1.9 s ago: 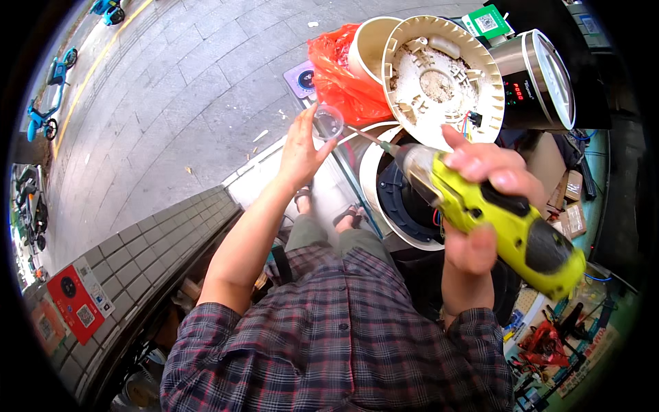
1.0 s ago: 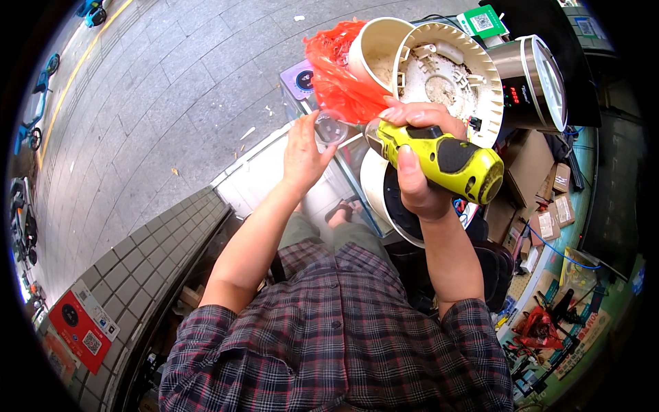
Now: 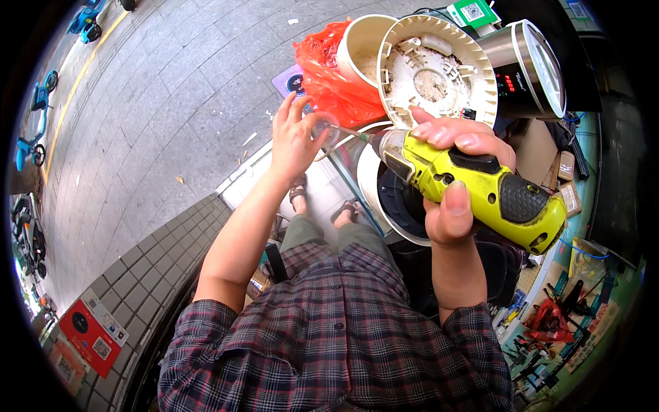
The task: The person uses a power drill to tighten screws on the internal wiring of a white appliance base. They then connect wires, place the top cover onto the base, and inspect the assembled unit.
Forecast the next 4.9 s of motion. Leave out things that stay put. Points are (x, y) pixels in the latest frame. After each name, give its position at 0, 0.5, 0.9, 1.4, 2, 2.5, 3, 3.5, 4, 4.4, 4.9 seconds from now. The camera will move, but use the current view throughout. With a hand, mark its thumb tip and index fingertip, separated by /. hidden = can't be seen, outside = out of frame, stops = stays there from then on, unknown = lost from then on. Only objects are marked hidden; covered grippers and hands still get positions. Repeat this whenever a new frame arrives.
yellow-green cordless drill: (463, 183) (478, 189) (536, 236) (543, 254) (558, 283) (561, 290) (557, 299) (564, 299) (568, 298) (564, 294) (565, 289)
small metal screw: hidden hidden hidden hidden (438, 267) (435, 242) (442, 242) (458, 246) (469, 219) (467, 220) (461, 215)
left hand: (326, 130)/(325, 116) (320, 125)/(323, 115) (296, 168)/(310, 162) (367, 252)/(363, 257) (428, 249)/(426, 259) (424, 237)/(432, 237) (432, 237)/(439, 239) (447, 256)/(447, 250) (435, 242)/(455, 217) (436, 235)/(453, 217) (439, 238)/(448, 224)
right hand: (448, 201)/(462, 136) (476, 215)/(490, 147) (575, 267)/(574, 221) (567, 263)/(566, 240) (572, 294)/(580, 278) (574, 312)/(584, 290) (566, 326)/(580, 307) (573, 323)/(584, 305) (576, 322)/(586, 302) (573, 317)/(581, 298) (575, 310)/(582, 291)

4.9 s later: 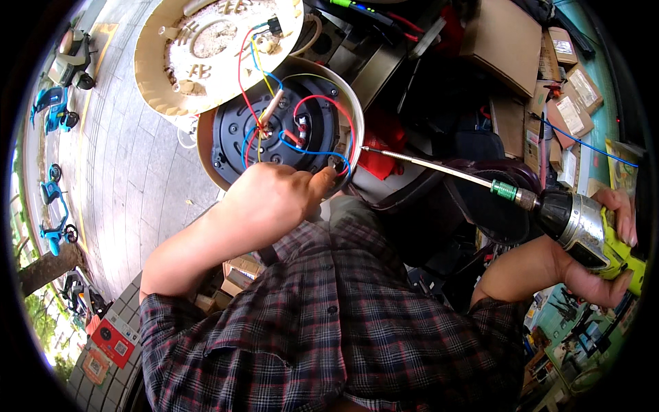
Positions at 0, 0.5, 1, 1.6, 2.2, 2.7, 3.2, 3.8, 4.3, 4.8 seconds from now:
yellow-green cordless drill: (599, 240) (602, 231) (605, 227) (603, 237) (596, 238) (596, 238) (596, 244) (570, 271) (496, 244) (449, 233)
small metal screw: (366, 148) (366, 147) (367, 142) (365, 149) (363, 154) (363, 155) (362, 159) (340, 165) (314, 156) (301, 153)
left hand: (310, 195)/(324, 171) (303, 205)/(321, 176) (314, 177)/(330, 146) (321, 180)/(339, 149) (302, 202)/(321, 174) (314, 198)/(330, 170) (317, 194)/(329, 168) (303, 198)/(335, 171) (303, 202)/(338, 175) (302, 204)/(336, 175)
right hand: (618, 285)/(629, 242) (620, 278)/(627, 232) (625, 274)/(638, 228) (622, 281)/(637, 229) (613, 277)/(625, 226) (616, 272)/(621, 228) (616, 286)/(625, 235) unknown

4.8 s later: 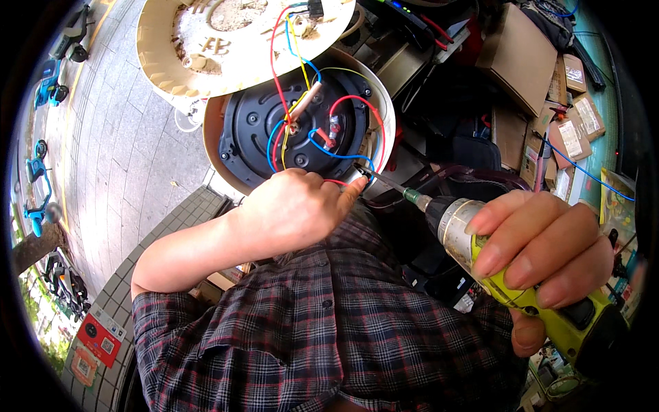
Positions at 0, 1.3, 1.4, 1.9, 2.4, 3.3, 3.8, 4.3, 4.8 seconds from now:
yellow-green cordless drill: (505, 270) (489, 282) (486, 287) (489, 283) (490, 280) (486, 281) (489, 275) (493, 289) (606, 280)
small metal screw: (359, 167) (335, 171) (337, 170) (338, 170) (337, 170) (339, 172) (334, 177) (326, 202) (347, 201)
left hand: (318, 206)/(358, 179) (330, 202)/(355, 180) (332, 202)/(357, 181) (332, 203)/(356, 181) (332, 203)/(357, 181) (333, 203)/(358, 181) (325, 206)/(361, 177) (328, 206)/(347, 180) (289, 247)/(307, 226)
right hand: (499, 357)/(546, 301) (462, 358)/(509, 299) (458, 361)/(506, 306) (460, 354)/(508, 297) (461, 354)/(509, 292) (460, 350)/(506, 289) (462, 353)/(506, 281) (448, 358)/(498, 296) unknown

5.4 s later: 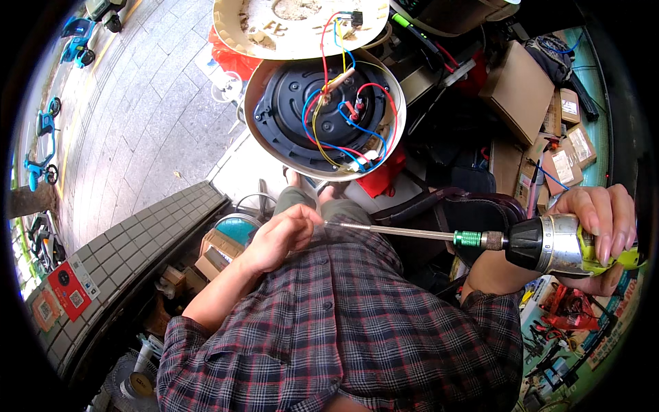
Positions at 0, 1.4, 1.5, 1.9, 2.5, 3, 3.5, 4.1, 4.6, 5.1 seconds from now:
yellow-green cordless drill: (579, 247) (571, 247) (571, 248) (571, 244) (570, 244) (577, 267) (559, 268) (539, 258) (547, 247) (553, 258)
small metal screw: (327, 224) (331, 197) (331, 197) (327, 213) (332, 216) (342, 200) (343, 188) (343, 186) (342, 179) (351, 181)
yellow-green wire: (317, 142) (317, 142) (317, 142) (317, 142) (317, 142) (317, 135) (338, 123) (340, 129) (334, 132) (328, 134)
left hand: (304, 220)/(322, 220) (309, 191)/(323, 199) (309, 191)/(324, 199) (310, 205)/(322, 211) (313, 207)/(329, 209) (330, 163)/(330, 161) (350, 161)/(349, 165) (350, 169)/(344, 166) (331, 172)/(324, 169) (342, 174)/(327, 169)
right hand: (602, 301)/(621, 253) (592, 302)/(615, 257) (592, 300)/(615, 258) (597, 297)/(616, 251) (600, 288)/(618, 243) (596, 313)/(617, 279) (570, 342)/(601, 296) (560, 338)/(597, 291) (565, 337)/(600, 286) (566, 343)/(599, 294)

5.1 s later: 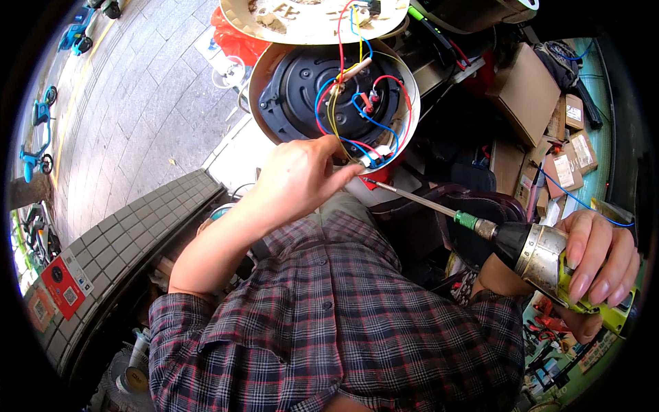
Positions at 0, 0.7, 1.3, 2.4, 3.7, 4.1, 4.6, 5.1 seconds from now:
yellow-green cordless drill: (563, 269) (567, 284) (567, 283) (508, 258) (472, 254) (469, 247) (469, 240) (484, 236)
small metal screw: (366, 178) (391, 191) (392, 187) hidden hidden hidden hidden hidden
yellow-green wire: (335, 126) (347, 123) (323, 118) (339, 124) (339, 123) (341, 121) stops
left hand: (351, 169)/(335, 163) (345, 172)/(350, 161) (344, 169)/(330, 157) (340, 161)/(329, 159) stops
right hand: (570, 350)/(602, 306) (572, 343)/(602, 315) (574, 346)/(600, 313) (489, 366)/(545, 286) (442, 318)/(464, 246) (434, 304)/(455, 231) (414, 280)/(425, 229) (405, 237)/(421, 189)

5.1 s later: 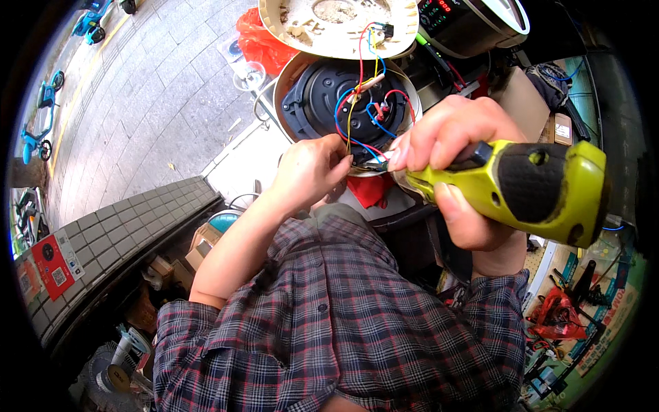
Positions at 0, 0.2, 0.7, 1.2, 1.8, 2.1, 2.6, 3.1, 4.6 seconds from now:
yellow-green cordless drill: (484, 185) (484, 172) (484, 153) (457, 156) (467, 137) (474, 139) (476, 144) (476, 141) (450, 145)
right hand: (425, 191)/(435, 154) (424, 179)/(431, 151) (420, 165)/(427, 148) (412, 173)/(418, 148) (420, 161)/(419, 134) (420, 157)/(420, 138) (420, 159)/(420, 141) (408, 159)/(415, 139) (467, 151)/(451, 141)

